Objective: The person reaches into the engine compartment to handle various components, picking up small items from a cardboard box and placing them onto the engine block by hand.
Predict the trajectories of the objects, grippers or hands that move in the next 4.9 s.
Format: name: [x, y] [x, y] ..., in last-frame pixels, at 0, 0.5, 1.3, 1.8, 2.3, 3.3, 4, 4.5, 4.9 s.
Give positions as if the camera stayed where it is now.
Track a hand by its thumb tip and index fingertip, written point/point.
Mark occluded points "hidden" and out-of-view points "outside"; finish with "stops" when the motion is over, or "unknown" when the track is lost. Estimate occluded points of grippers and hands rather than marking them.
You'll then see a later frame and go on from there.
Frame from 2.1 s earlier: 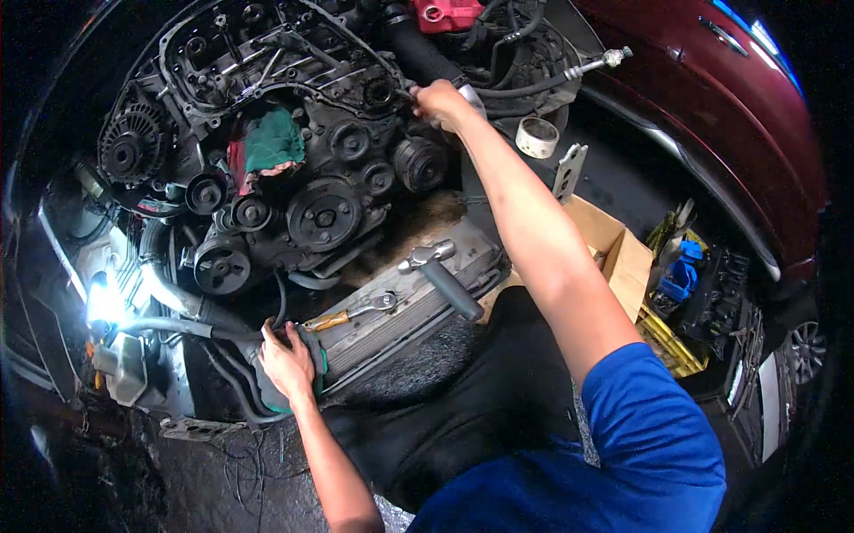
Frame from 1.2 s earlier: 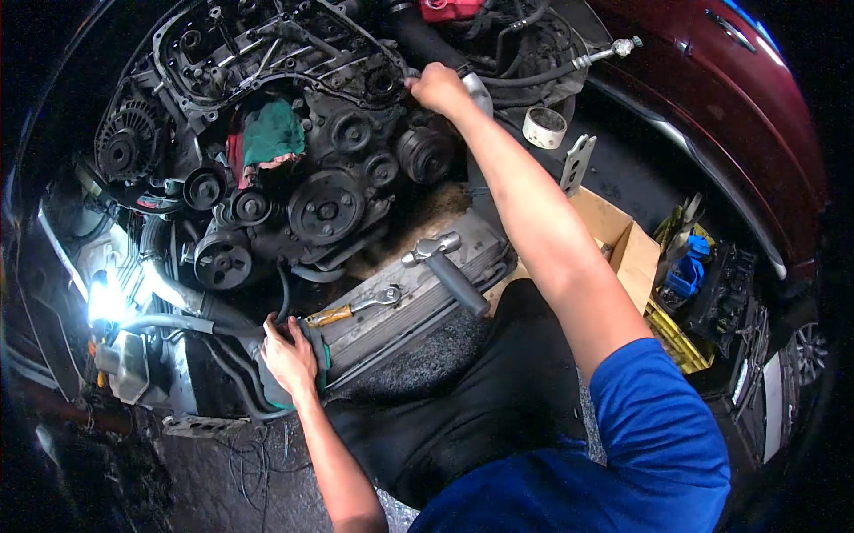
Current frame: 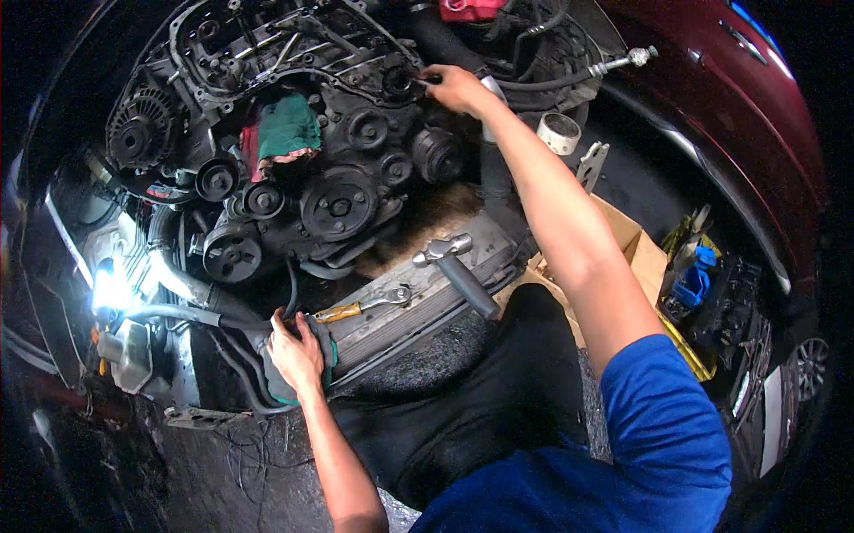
metal socket with extension bar: [423, 83] [479, 129] [453, 290] [470, 312] [470, 320] [414, 390] [422, 392] [421, 303] [436, 81]
small dark bolt: hidden [463, 109] [451, 207] [441, 278] [497, 282] hidden hidden hidden hidden
left hand: [299, 317]/[283, 312] [298, 320]/[283, 315] [460, 300]/[453, 293] [458, 296]/[474, 297] [473, 325]/[466, 323] [419, 392]/[425, 399] [418, 382]/[425, 382] [410, 308]/[409, 294] [288, 338]/[271, 335]
right hand: [426, 89]/[424, 72] [482, 136]/[473, 115] [470, 312]/[469, 270] [497, 316]/[487, 282] [504, 276]/[491, 279] [575, 278]/[570, 278] [591, 240]/[584, 239] [454, 313]/[442, 320] [452, 91]/[455, 98]

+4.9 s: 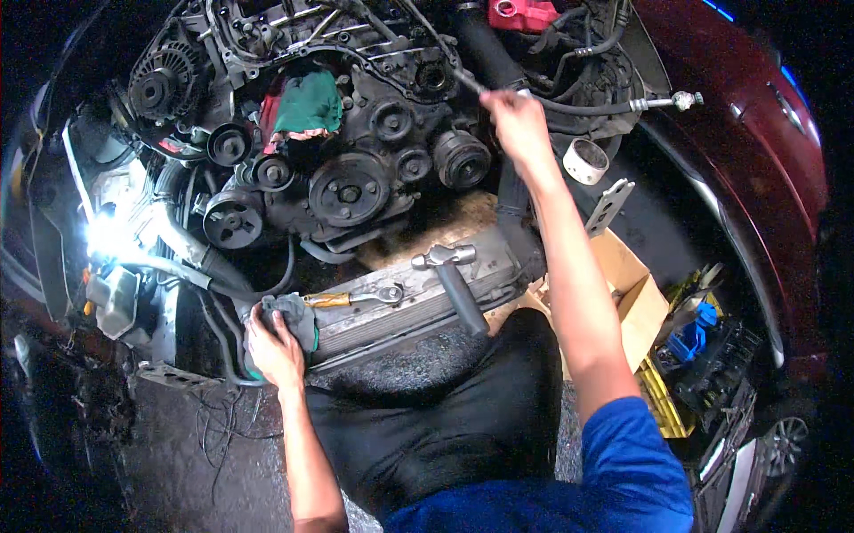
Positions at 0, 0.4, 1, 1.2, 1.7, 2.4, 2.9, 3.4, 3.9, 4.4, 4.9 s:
metal socket with extension bar: [471, 84] [452, 65] [450, 66] [458, 63] [468, 63] [442, 67] [452, 66] [465, 69] [457, 66] [451, 62] [468, 67]
right hand: [485, 97]/[487, 104] [463, 64]/[471, 79] [457, 83]/[471, 78] [458, 63]/[474, 73] [466, 56]/[470, 66] [452, 64]/[464, 62] [455, 67]/[469, 66] [468, 60]/[469, 66] [457, 67]/[468, 68] [451, 61]/[465, 63] [469, 56]/[474, 65]

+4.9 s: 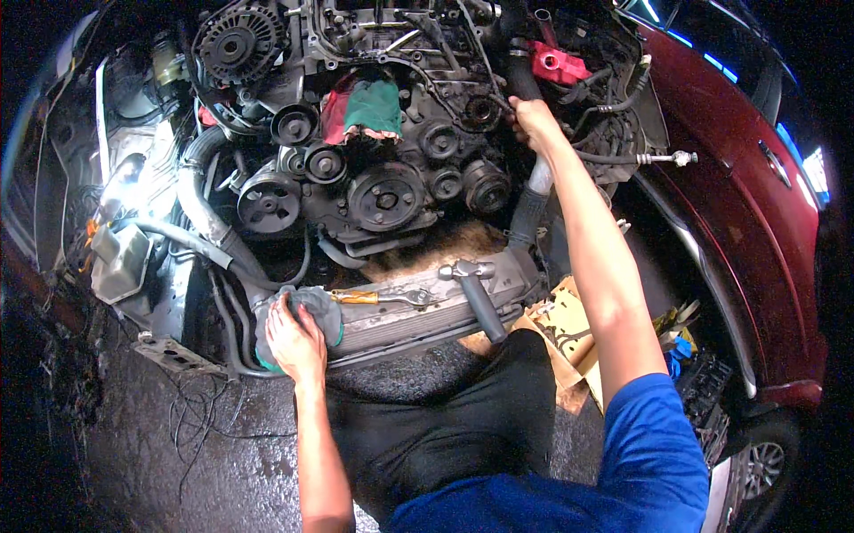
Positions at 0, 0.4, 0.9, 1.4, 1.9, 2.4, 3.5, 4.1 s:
metal socket with extension bar: [506, 107] [501, 104] [496, 100] [507, 107] [494, 103] [495, 98] [254, 284] [232, 289]
right hand: [510, 97]/[511, 105] [503, 104]/[503, 97] [501, 101]/[507, 106] [509, 99]/[506, 110] [500, 105]/[510, 105] [500, 107]/[503, 100] [491, 112]/[491, 120] [470, 93]/[478, 94]

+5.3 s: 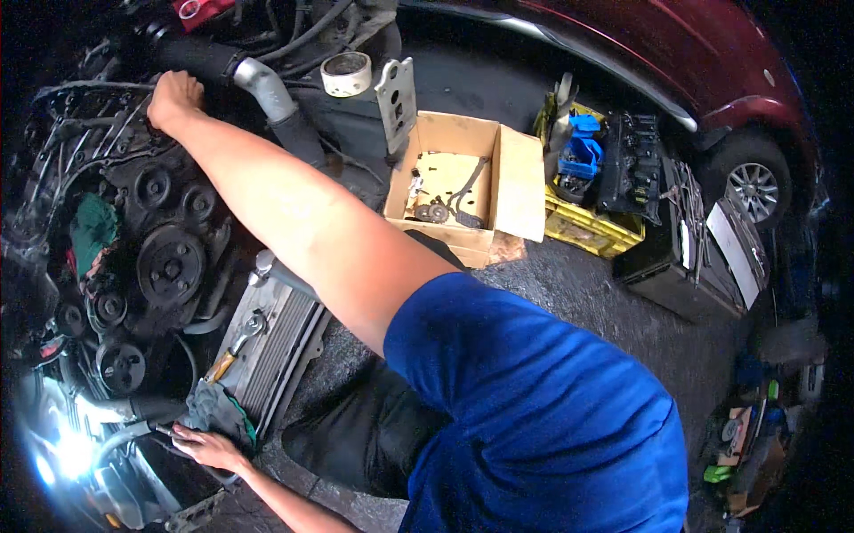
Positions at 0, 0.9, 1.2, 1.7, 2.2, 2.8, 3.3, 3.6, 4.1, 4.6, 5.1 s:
metal socket with extension bar: [167, 430] [177, 433] [177, 431] [177, 429] [173, 432] [166, 438] [172, 436] [168, 393] [197, 338] [135, 164] [157, 105]
left hand: [176, 427]/[174, 430] [183, 429]/[181, 430] [182, 428]/[179, 429] [182, 426]/[179, 428] [182, 426]/[180, 431] [178, 432]/[172, 441] [184, 433]/[179, 439] [186, 386]/[196, 369] [180, 405]/[180, 393] [186, 408]/[180, 411] [186, 409]/[179, 411]
right hand: [160, 107]/[165, 96] [164, 100]/[184, 88] [162, 99]/[180, 92] [165, 92]/[177, 86] [247, 133]/[248, 138] [444, 190]/[451, 187] [425, 187]/[422, 186] [264, 350]/[245, 321] [224, 350]/[225, 352] [146, 163]/[154, 172] [161, 101]/[180, 98]

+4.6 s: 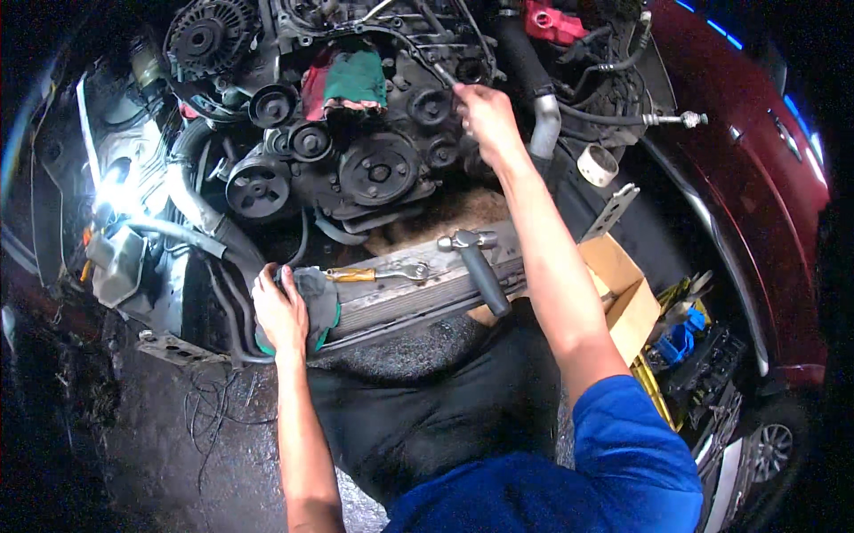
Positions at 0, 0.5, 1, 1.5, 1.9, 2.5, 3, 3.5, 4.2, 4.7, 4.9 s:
metal socket with extension bar: [446, 77] [479, 56] [476, 61] [474, 61] [468, 55] [509, 121] [515, 201] [506, 204] stops
left hand: [286, 270]/[272, 266] [286, 271]/[272, 265] [283, 271]/[270, 266] [284, 272]/[270, 266] [284, 271]/[270, 265] [285, 273]/[272, 266] [448, 88]/[468, 70] [440, 61]/[455, 48] stops
right hand: [457, 87]/[451, 98] [488, 58]/[496, 70] [484, 61]/[493, 69] [479, 64]/[492, 60] [476, 73]/[488, 66] [514, 130]/[522, 125] [516, 207]/[519, 204] [509, 210]/[513, 207] stops

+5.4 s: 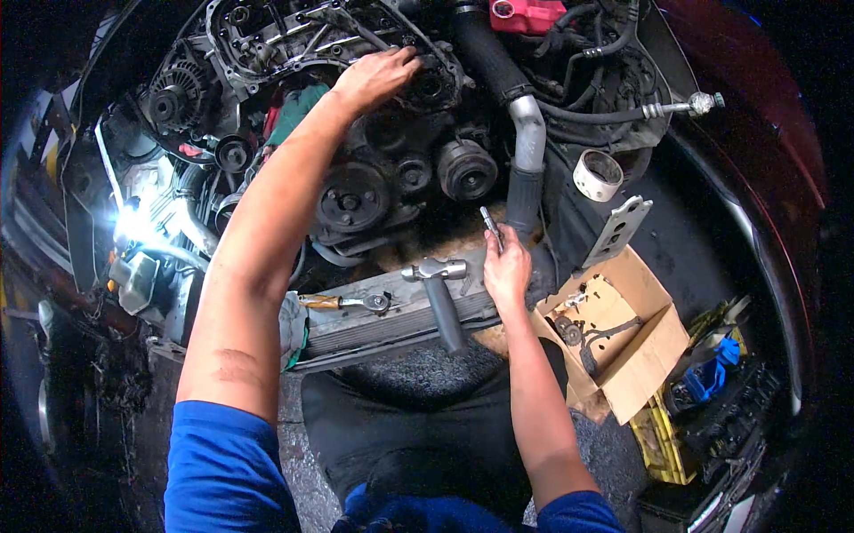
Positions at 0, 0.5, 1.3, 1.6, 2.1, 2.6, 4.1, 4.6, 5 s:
metal socket with extension bar: [491, 225] [492, 227] [493, 226] [492, 226] [490, 226] [492, 226] [492, 226] [472, 234] [447, 281]
small dark bolt: hidden hidden hidden hidden hidden hidden [407, 86] [413, 240] hidden
left hand: [398, 76]/[417, 61] [403, 78]/[416, 64] [406, 75]/[414, 62] [409, 77]/[419, 62] [405, 76]/[409, 65] [405, 78]/[414, 65] [411, 87]/[402, 83] [400, 244]/[414, 240] [430, 276]/[440, 275]

